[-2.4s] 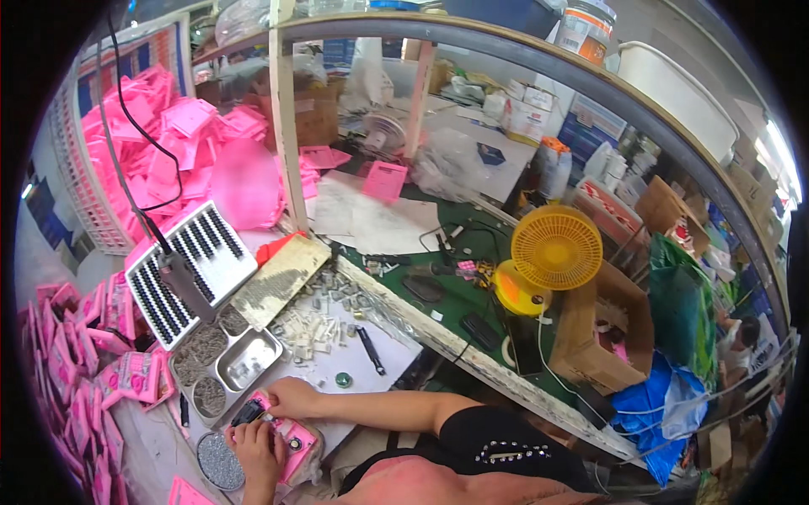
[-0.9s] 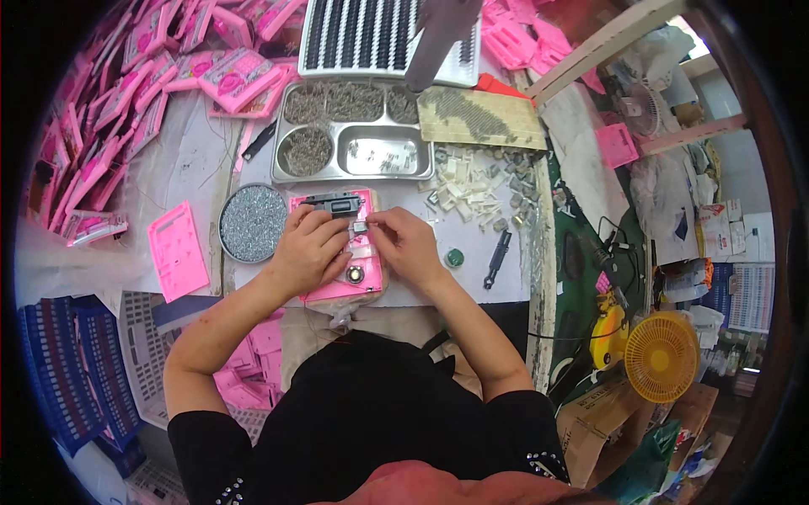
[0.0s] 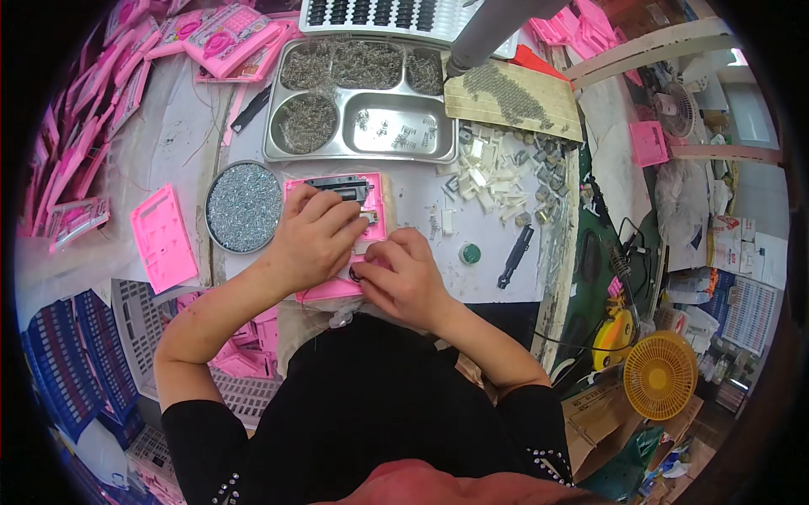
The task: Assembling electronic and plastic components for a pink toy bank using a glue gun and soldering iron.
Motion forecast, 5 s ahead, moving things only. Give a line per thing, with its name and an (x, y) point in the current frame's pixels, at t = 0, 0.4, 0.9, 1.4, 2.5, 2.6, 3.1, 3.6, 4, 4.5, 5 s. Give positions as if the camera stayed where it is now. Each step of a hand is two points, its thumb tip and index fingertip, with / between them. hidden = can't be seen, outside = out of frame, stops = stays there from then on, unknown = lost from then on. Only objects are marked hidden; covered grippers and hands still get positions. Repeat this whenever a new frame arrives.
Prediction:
pink plastic back cover: hidden hidden hidden (542, 19) (608, 217) (586, 222) (521, 211) (359, 158) (454, 148) (481, 200) (466, 201)
left hand: (347, 241)/(362, 220) (329, 247)/(349, 221) (334, 246)/(358, 217) (337, 253)/(359, 221) (352, 248)/(369, 216) (351, 248)/(368, 217) (341, 253)/(359, 222) (337, 223)/(328, 168) (360, 261)/(360, 212) (362, 273)/(367, 227) (345, 284)/(353, 247)
right hand: (366, 281)/(359, 266) (661, 451)/(599, 429) (642, 478)/(585, 452) (557, 14)/(556, 13) (616, 269)/(634, 233) (593, 286)/(615, 239) (543, 286)/(552, 210) (388, 205)/(426, 107) (510, 200)/(515, 154) (536, 237)/(537, 197) (518, 232)/(512, 195)

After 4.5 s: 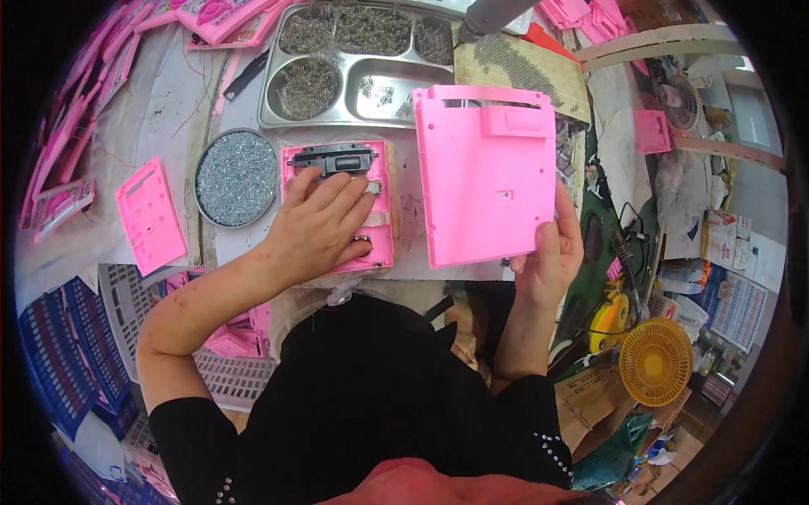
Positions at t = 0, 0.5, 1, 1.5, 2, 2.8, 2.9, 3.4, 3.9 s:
pink plastic back cover: (488, 174) (472, 175) (455, 185) (358, 197) (335, 205) (342, 198) (344, 196) (344, 198) (335, 206)
grey electric screwdriver: (496, 14) (496, 14) (496, 14) (496, 14) (496, 14) (496, 14) (496, 14) (496, 14) outside
left hand: (361, 247)/(368, 198) (344, 259)/(354, 219) (343, 272)/(352, 228) (318, 235)/(276, 160) (300, 237)/(274, 185) (306, 254)/(277, 193) (307, 271)/(272, 209) (248, 196)/(239, 183) (247, 176)/(242, 176)
right hand: (549, 216)/(550, 175) (530, 209)/(523, 172) (519, 218)/(511, 180) (395, 245)/(423, 190) (371, 245)/(380, 182) (346, 255)/(322, 205) (318, 270)/(280, 232) (315, 271)/(279, 252) (427, 1)/outside

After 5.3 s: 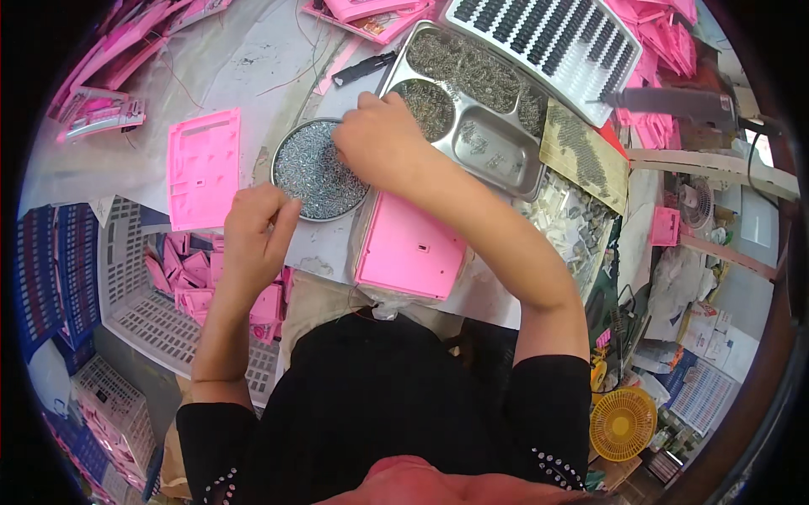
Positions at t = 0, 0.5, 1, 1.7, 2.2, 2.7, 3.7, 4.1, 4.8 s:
left hand: (294, 202)/(287, 208) (383, 181)/(372, 179) (408, 218)/(396, 214) (463, 172)/(452, 165) (455, 184)/(448, 175) (347, 139)/(339, 133) (423, 271)/(435, 260) (429, 276)/(432, 271) (412, 269)/(424, 249)
right hand: (344, 153)/(351, 145) (419, 141)/(424, 135) (451, 256)/(458, 251) (483, 253)/(472, 261) (501, 253)/(500, 256) (457, 254)/(456, 245) (509, 256)/(514, 248) (511, 268)/(517, 260) (543, 250)/(554, 241)

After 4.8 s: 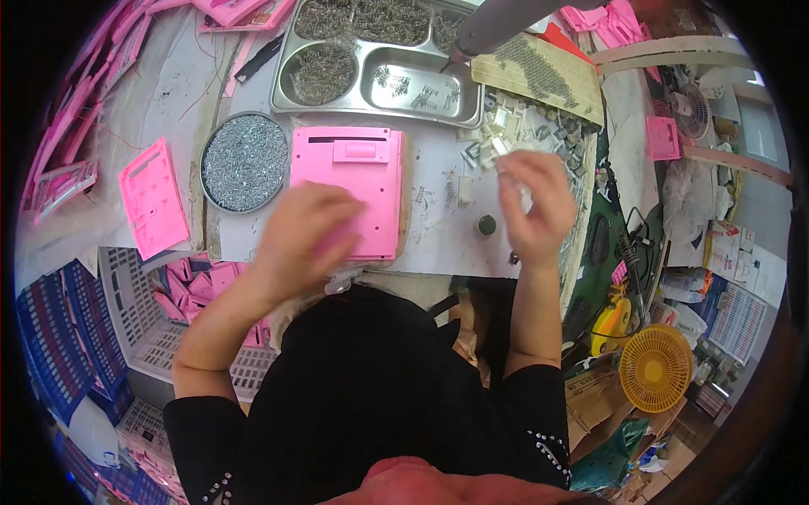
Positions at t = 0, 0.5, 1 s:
grey electric screwdriver: (508, 19) outside (563, 242)
left hand: (352, 233)/(355, 209) (258, 169)/(253, 165) (355, 240)/(347, 236)
right hand: (498, 179)/(504, 163) outside (419, 251)/(436, 162)

